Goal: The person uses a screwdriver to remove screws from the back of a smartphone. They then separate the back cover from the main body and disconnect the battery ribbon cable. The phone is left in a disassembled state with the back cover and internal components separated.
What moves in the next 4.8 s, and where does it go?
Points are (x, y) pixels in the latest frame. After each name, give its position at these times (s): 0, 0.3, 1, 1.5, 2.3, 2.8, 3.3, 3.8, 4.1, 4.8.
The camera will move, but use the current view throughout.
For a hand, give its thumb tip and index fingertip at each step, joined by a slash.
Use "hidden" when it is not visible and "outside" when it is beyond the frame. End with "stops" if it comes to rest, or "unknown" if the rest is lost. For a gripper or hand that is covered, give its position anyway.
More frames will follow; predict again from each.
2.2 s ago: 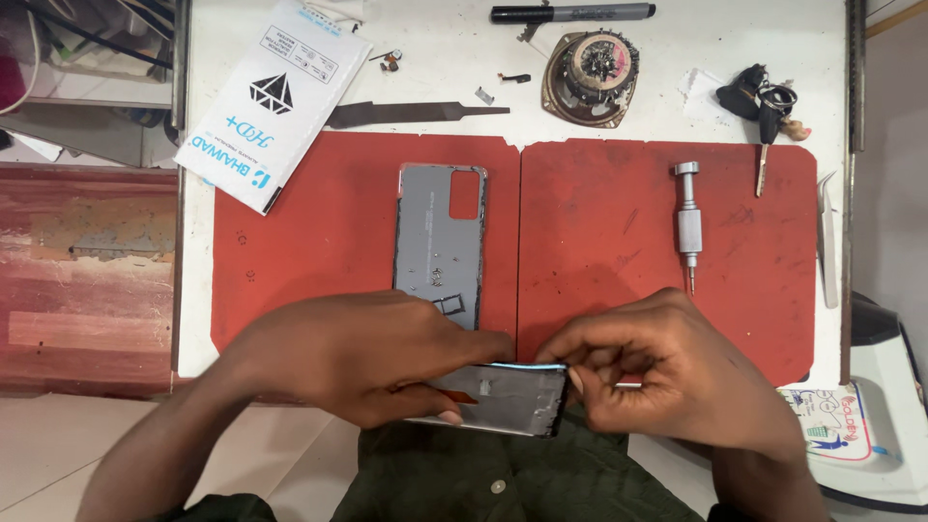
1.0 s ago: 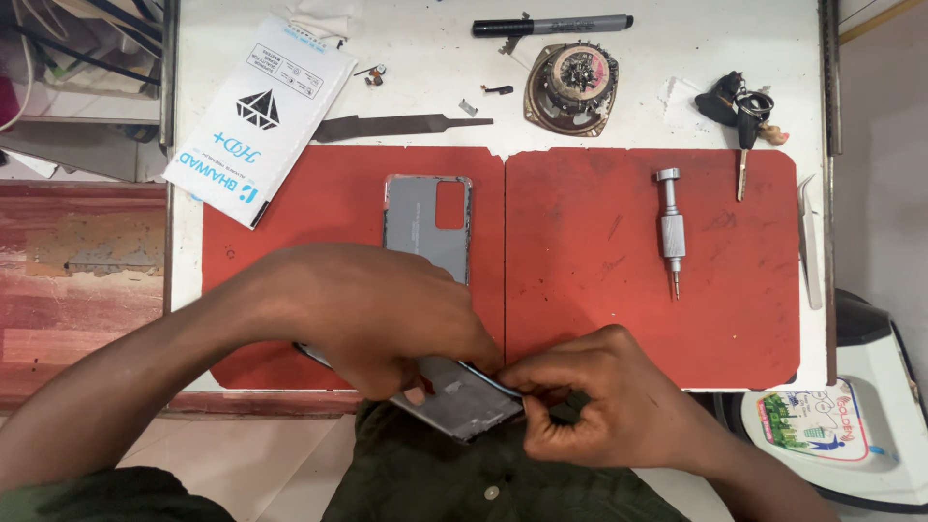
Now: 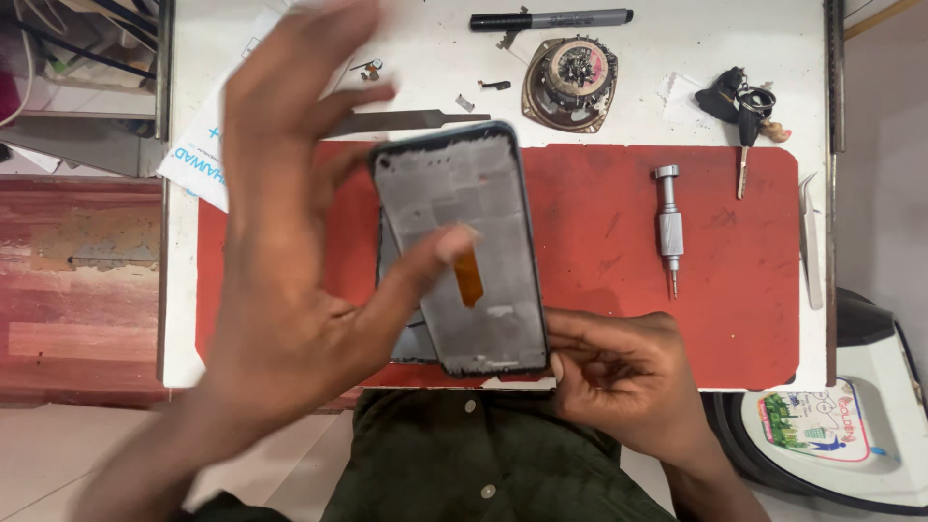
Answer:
phone chassis with motherboard: (464, 249) (427, 254) (449, 256) (453, 263) (464, 274) (473, 283) (465, 281) (485, 294) (498, 300) (503, 304)
dark phone housing frame with blue rim: (464, 246) (430, 251) (450, 254) (455, 261) (466, 271) (473, 280) (466, 280) (487, 292) (499, 297) (504, 301)
left hand: (475, 248)/(372, 60) (416, 255)/(394, 201) (426, 239)/(439, 224) (433, 242)/(448, 215) (450, 258)/(456, 229) (460, 269)/(462, 242) (447, 261)/(459, 226) (472, 274)/(482, 246) (486, 282)/(491, 259) (495, 289)/(496, 263)
right hand: (555, 357)/(539, 314) (527, 361)/(515, 316) (523, 349)/(518, 325) (525, 351)/(522, 339) (519, 334)/(525, 280) (528, 316)/(524, 287) (546, 307)/(535, 271) (551, 285)/(538, 256) (551, 290)/(547, 247) (566, 285)/(555, 255)

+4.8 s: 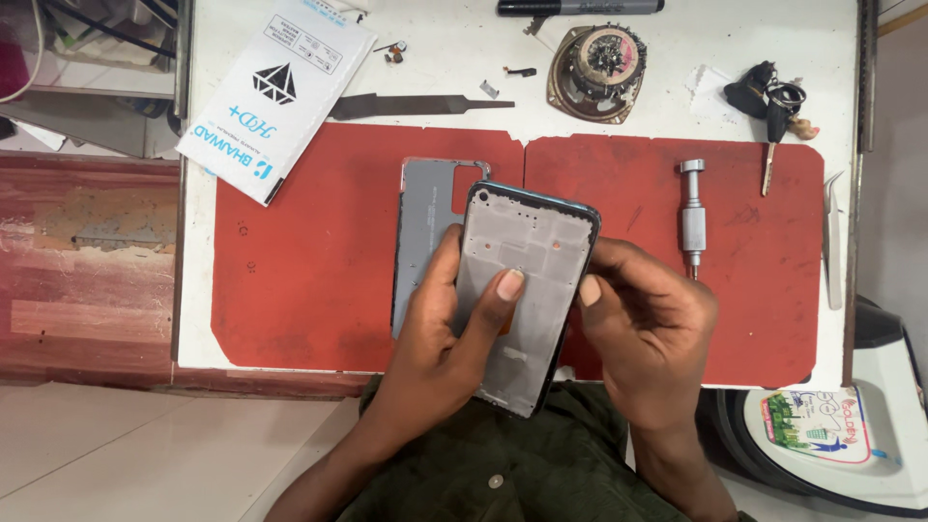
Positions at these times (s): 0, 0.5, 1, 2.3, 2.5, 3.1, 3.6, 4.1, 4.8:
phone chassis with motherboard: (522, 294) (534, 307) (546, 312) (465, 246) (466, 243) (451, 250) (439, 276) (435, 278) (494, 246)
dark phone housing frame with blue rim: (523, 291) (536, 304) (548, 309) (466, 245) (469, 240) (481, 212) (456, 223) (453, 225) (471, 233)
left hand: (517, 278)/(516, 253) (568, 313)/(533, 247) (587, 330)/(553, 249) (417, 227)/(447, 200) (392, 247)/(427, 208) (363, 244)/(436, 195) (340, 257)/(468, 201) (356, 257)/(480, 211) (392, 246)/(433, 185)
right hand: (587, 276)/(576, 246) (622, 257)/(599, 220) (663, 263)/(623, 235) (534, 315)/(554, 265) (528, 300)/(556, 255) (514, 317)/(540, 272) (501, 357)/(524, 315) (503, 343)/(523, 301) (571, 262)/(572, 248)

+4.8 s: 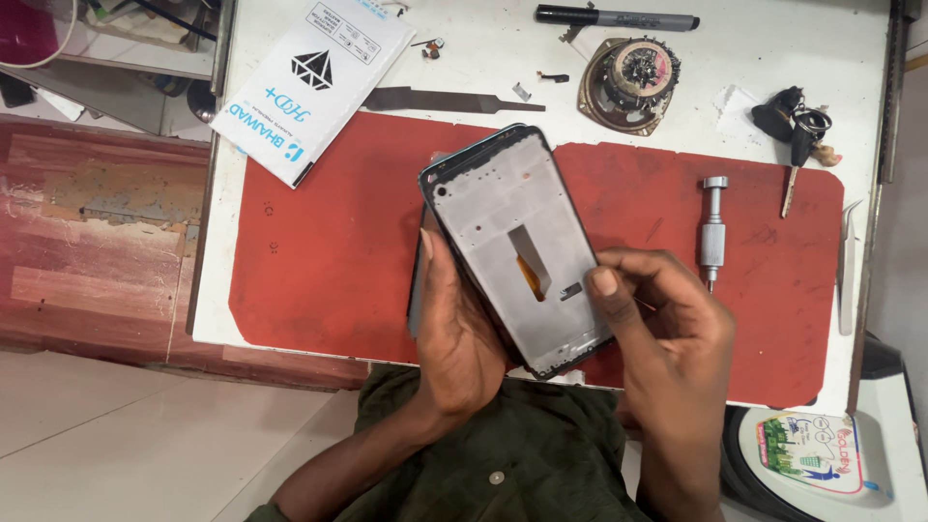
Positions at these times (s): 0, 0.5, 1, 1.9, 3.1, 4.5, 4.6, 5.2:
phone chassis with motherboard: (522, 254) (535, 261) (541, 264) (576, 245) (741, 244) (773, 262) (770, 258) (764, 254)
dark phone housing frame with blue rim: (500, 239) (498, 204) (515, 204) (531, 233) (465, 239) (452, 257) (449, 250) (462, 252)
white and yellow phone battery: hidden hidden hidden hidden (645, 268) (702, 266) (692, 264) (677, 263)
left hand: (423, 245)/(466, 189) (484, 262)/(456, 192) (497, 281)/(469, 204) (541, 255)/(476, 138) (396, 202)/(385, 126) (431, 164)/(459, 141) (435, 160)/(460, 134) (452, 178)/(472, 144)
right hand: (598, 275)/(597, 262) (600, 270)/(597, 257) (595, 275)/(605, 246) (548, 345)/(581, 227) (652, 296)/(649, 206) (717, 303)/(713, 220) (712, 301)/(704, 216) (683, 293)/(676, 219)

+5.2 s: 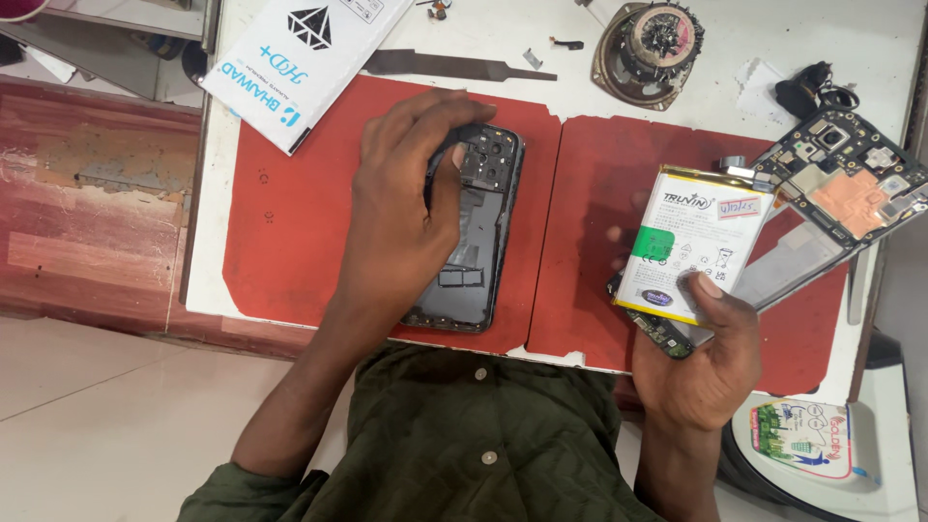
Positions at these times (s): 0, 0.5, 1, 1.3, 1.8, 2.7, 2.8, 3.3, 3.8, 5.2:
phone chassis with motherboard: (790, 239) (783, 256) (791, 262) (794, 261) (793, 268) (793, 322) (789, 315) (778, 270) (822, 344) (827, 223)
white and yellow phone battery: (695, 246) (654, 272) (648, 276) (645, 316) (617, 368) (602, 373) (606, 374) (602, 382) (604, 404) (614, 293)
small thin orange flex cable: hidden hidden hidden (728, 236) (737, 241) (770, 275) (768, 272) (708, 251) (816, 306) (756, 201)
left hand: (458, 149)/(481, 111) (595, 240)/(583, 193) (620, 276)/(595, 224) (596, 298)/(601, 271) (571, 322)/(572, 332) (562, 316)/(570, 335) (567, 316)/(579, 334) (561, 305)/(575, 315) (552, 329)/(591, 341) (605, 270)/(602, 202)
right hand: (700, 278)/(695, 199) (660, 315)/(678, 259) (663, 313)/(668, 255) (838, 359)/(725, 232) (837, 351)/(739, 235) (818, 385)/(763, 256) (822, 385)/(744, 253) (805, 364)/(687, 218) (858, 427)/(795, 250) outside/(805, 207)

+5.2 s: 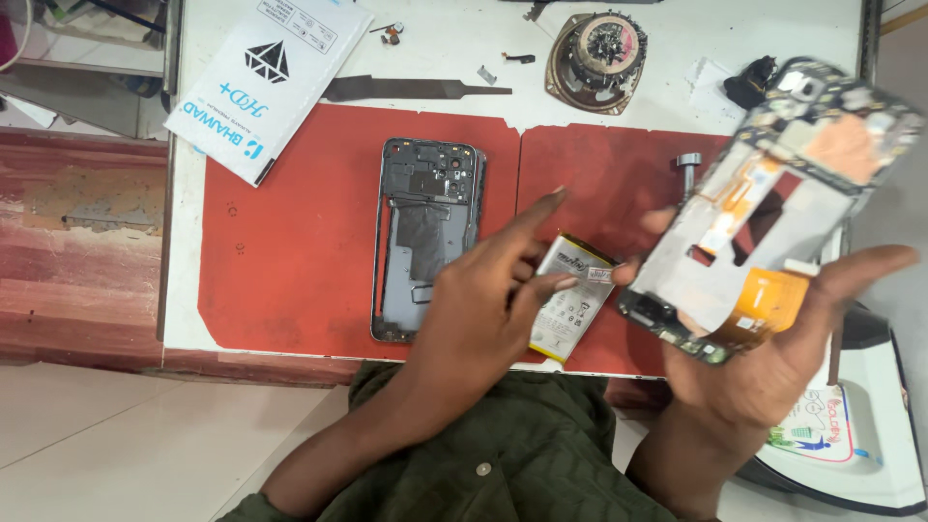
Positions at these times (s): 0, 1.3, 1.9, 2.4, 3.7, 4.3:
phone chassis with motherboard: (768, 215) (596, 273) (590, 271) (601, 265) (579, 265) (558, 261)
white and yellow phone battery: (571, 297) (581, 271) stops
small thin orange flex cable: (702, 199) (549, 263) (538, 260) hidden hidden hidden
left hand: (565, 275)/(557, 209) (562, 253)/(551, 219) (545, 234)/(542, 219) (495, 245)/(508, 228) (526, 281)/(505, 184) (550, 337)/(545, 297)
right hand: (902, 275)/(747, 200) (713, 307)/(589, 263) (706, 307)/(576, 255) (716, 291)/(560, 257) (621, 403)/(580, 251) (540, 362)/(562, 243)

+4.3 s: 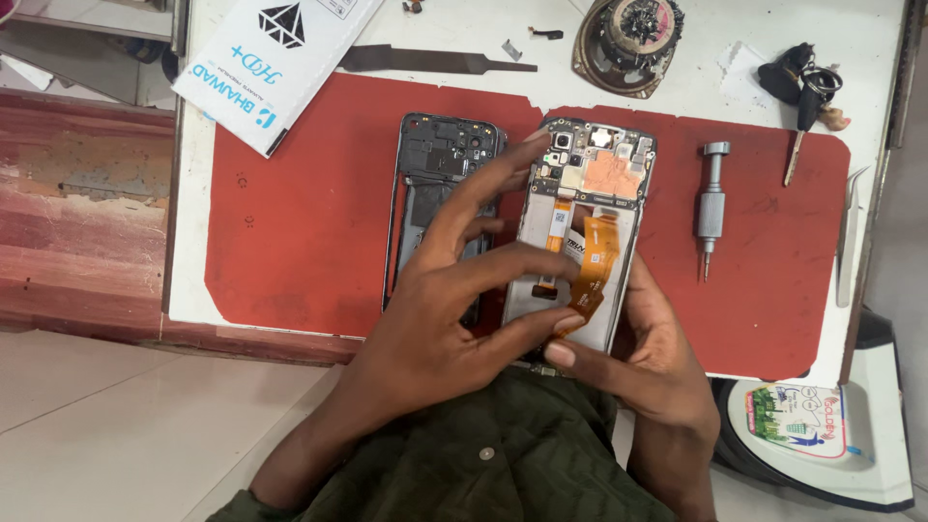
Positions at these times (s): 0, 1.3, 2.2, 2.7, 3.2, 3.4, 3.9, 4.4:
phone chassis with motherboard: (580, 246) (564, 271) (582, 280) (586, 280) (593, 278) (599, 273) (597, 277) (589, 283)
left hand: (569, 326)/(567, 283) (576, 260)/(527, 134) (571, 285)/(536, 161) (584, 290)/(541, 161) (606, 289)/(578, 167) (622, 315)/(573, 173) (599, 307)/(562, 164) (600, 310)/(566, 166)
right hand: (556, 351)/(581, 227) (579, 349)/(574, 256) (620, 269)/(585, 247) (634, 268)/(594, 250) (659, 266)/(608, 247) (657, 264)/(610, 245) (643, 269)/(610, 241) (626, 269)/(601, 241)

